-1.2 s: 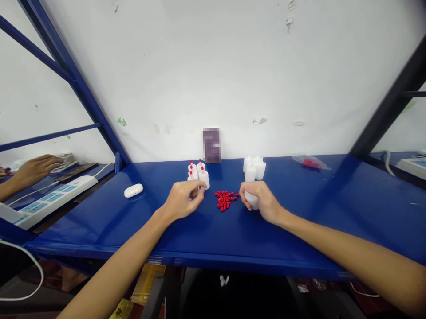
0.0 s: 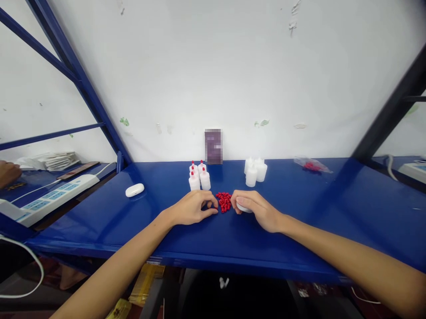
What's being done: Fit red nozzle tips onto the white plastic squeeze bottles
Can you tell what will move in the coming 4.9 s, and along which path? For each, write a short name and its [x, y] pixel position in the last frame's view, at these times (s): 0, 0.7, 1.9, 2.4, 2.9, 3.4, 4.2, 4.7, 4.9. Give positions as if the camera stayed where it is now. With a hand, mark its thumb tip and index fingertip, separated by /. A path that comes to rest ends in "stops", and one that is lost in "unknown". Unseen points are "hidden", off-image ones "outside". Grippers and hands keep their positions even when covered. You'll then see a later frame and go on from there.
white plastic squeeze bottle: [244, 206] [252, 201] [250, 200] [251, 203] [195, 203] [204, 202] [206, 187] hidden hidden
red nozzle tip: hidden [248, 182] hidden hidden [193, 198] [202, 197] [204, 182] hidden hidden
left hand: [217, 212]/[218, 211] [250, 184]/[250, 182] [239, 195]/[245, 190] [246, 198]/[250, 193] [195, 200]/[197, 197] [203, 200]/[202, 197] [210, 201]/[209, 197] [229, 189]/[228, 191] [237, 194]/[237, 192]
right hand: [236, 198]/[239, 213] [250, 179]/[243, 201] [239, 187]/[249, 206] [241, 193]/[250, 209] [234, 190]/[244, 204] [244, 191]/[248, 202] [237, 195]/[245, 207] [241, 184]/[240, 200] [246, 181]/[247, 198]

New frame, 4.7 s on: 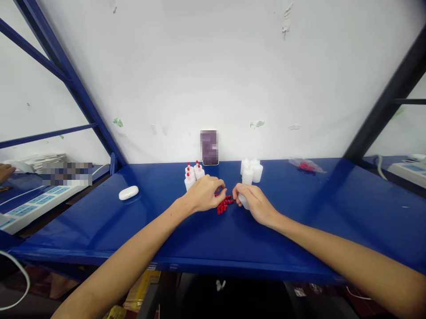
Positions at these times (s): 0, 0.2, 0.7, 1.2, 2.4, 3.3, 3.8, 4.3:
white plastic squeeze bottle: [244, 200] [249, 198] [252, 197] [249, 197] [196, 174] hidden hidden hidden
left hand: [226, 191]/[225, 193] [234, 196]/[233, 194] [240, 185]/[237, 186] [243, 192]/[243, 192] [205, 174]/[201, 174] [235, 201]/[232, 199] [237, 200]/[235, 200] [236, 197]/[240, 198]
right hand: [237, 185]/[236, 201] [243, 182]/[244, 199] [247, 182]/[245, 196] [244, 188]/[244, 199] [238, 181]/[240, 192] [245, 190]/[243, 195] [242, 188]/[246, 201] [237, 196]/[239, 201]

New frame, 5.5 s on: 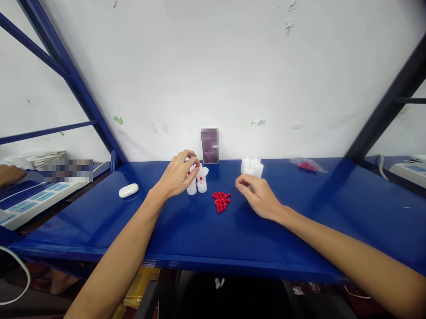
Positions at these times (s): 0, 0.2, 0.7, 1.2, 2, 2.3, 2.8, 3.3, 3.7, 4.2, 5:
white plastic squeeze bottle: hidden hidden hidden hidden [246, 201] [245, 203] [228, 183] [196, 173] [195, 174] [195, 173] hidden
white plastic squeeze bottle: hidden hidden hidden hidden [248, 174] [248, 174] [248, 174] [248, 174] [248, 174] [247, 176] [240, 189]
red nozzle tip: hidden hidden hidden hidden hidden hidden [222, 176] [199, 165] [197, 167] hidden hidden
left hand: [199, 169]/[200, 167] [200, 170]/[196, 172] [222, 189]/[223, 189] [229, 191]/[231, 190] [238, 196]/[241, 196] [239, 203]/[242, 206] [222, 178]/[222, 178] [201, 169]/[201, 168] [201, 170]/[199, 170] [200, 167]/[200, 169] [214, 210]/[220, 210]
right hand: [239, 185]/[239, 191] [239, 187]/[237, 192] [237, 195]/[232, 193] [231, 190]/[229, 193] [237, 186]/[229, 182] [238, 199]/[229, 191] [239, 188]/[233, 174] [260, 161]/[258, 153] [250, 159]/[249, 158] [250, 161]/[249, 163] [239, 178]/[238, 178]

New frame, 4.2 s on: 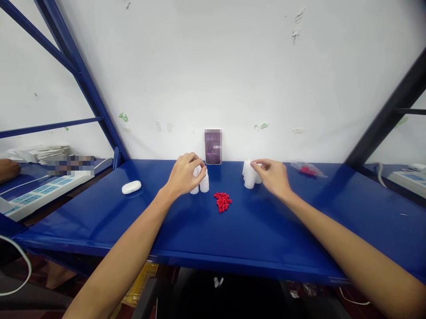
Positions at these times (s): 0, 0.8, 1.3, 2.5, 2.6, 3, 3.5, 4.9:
white plastic squeeze bottle: [250, 177] [243, 189] [244, 199] [247, 195] [247, 196] [245, 192] [244, 190] [242, 194]
left hand: [204, 167]/[203, 169] [216, 210]/[221, 209] [216, 211]/[222, 213] [214, 209]/[222, 210] [216, 210]/[222, 211] [218, 208]/[221, 211] [220, 211]/[224, 213] [233, 196]/[235, 195]
right hand: [252, 163]/[251, 165] [242, 179]/[241, 179] [239, 195]/[232, 197] [239, 194]/[233, 198] [239, 194]/[233, 198] [239, 194]/[235, 198] [238, 192]/[236, 193] [236, 197]/[235, 198]

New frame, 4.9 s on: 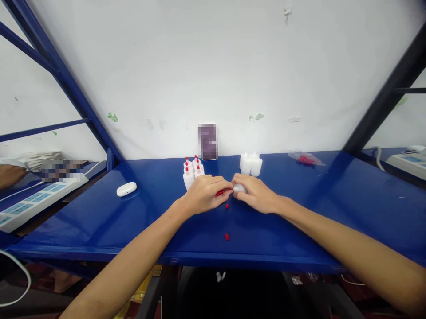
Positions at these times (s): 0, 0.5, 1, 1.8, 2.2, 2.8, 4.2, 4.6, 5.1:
white plastic squeeze bottle: [240, 189] [240, 189] [224, 193] [200, 194] [189, 194] stops
white plastic squeeze bottle: hidden hidden hidden [243, 187] [242, 190] [245, 182] [245, 183] [244, 189] [216, 186]
red nozzle tip: hidden hidden [220, 187] [198, 189] [188, 189] stops
red nozzle tip: [227, 237] [227, 237] [227, 237] [227, 237] hidden hidden hidden [236, 183] [210, 178]
left hand: [230, 191]/[232, 191] [230, 192]/[233, 191] [222, 186]/[216, 192] [212, 203]/[205, 201] [239, 231]/[225, 229] [237, 183]/[226, 193] [232, 184]/[234, 181] [235, 186]/[236, 186] [235, 197]/[239, 194]
right hand: [234, 192]/[233, 193] [228, 188]/[235, 198] [229, 187]/[231, 193] [235, 188]/[237, 195] [232, 190]/[237, 196] [237, 183]/[239, 190] [232, 179]/[234, 187] [238, 177]/[243, 196] [236, 191]/[248, 202]

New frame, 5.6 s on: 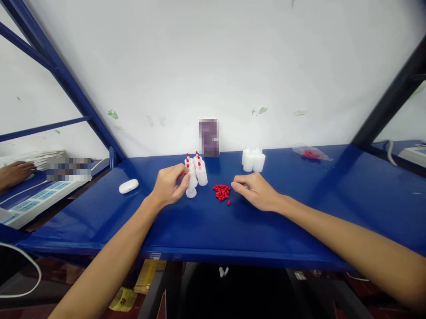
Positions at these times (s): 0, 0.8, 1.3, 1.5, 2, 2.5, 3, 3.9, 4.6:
white plastic squeeze bottle: hidden [244, 189] [245, 188] [246, 186] [247, 185] [249, 182] [251, 181] [249, 182] [247, 180]
red nozzle tip: [187, 171] [190, 182] stops
red nozzle tip: [229, 203] [229, 203] hidden hidden hidden hidden hidden hidden [236, 179]
left hand: [189, 176]/[186, 180] [210, 198]/[207, 201] [228, 207]/[230, 199] [231, 208]/[228, 208] [223, 208]/[225, 204] [233, 185]/[235, 183] [229, 179]/[235, 179] [226, 181]/[234, 182] [234, 182]/[236, 179]
right hand: [231, 184]/[241, 194] [237, 185]/[232, 190] [239, 190]/[235, 195] [239, 189]/[238, 195] [237, 182]/[240, 191] [244, 175]/[250, 185] [249, 181]/[249, 180] [249, 182]/[246, 180] [243, 182]/[240, 184]

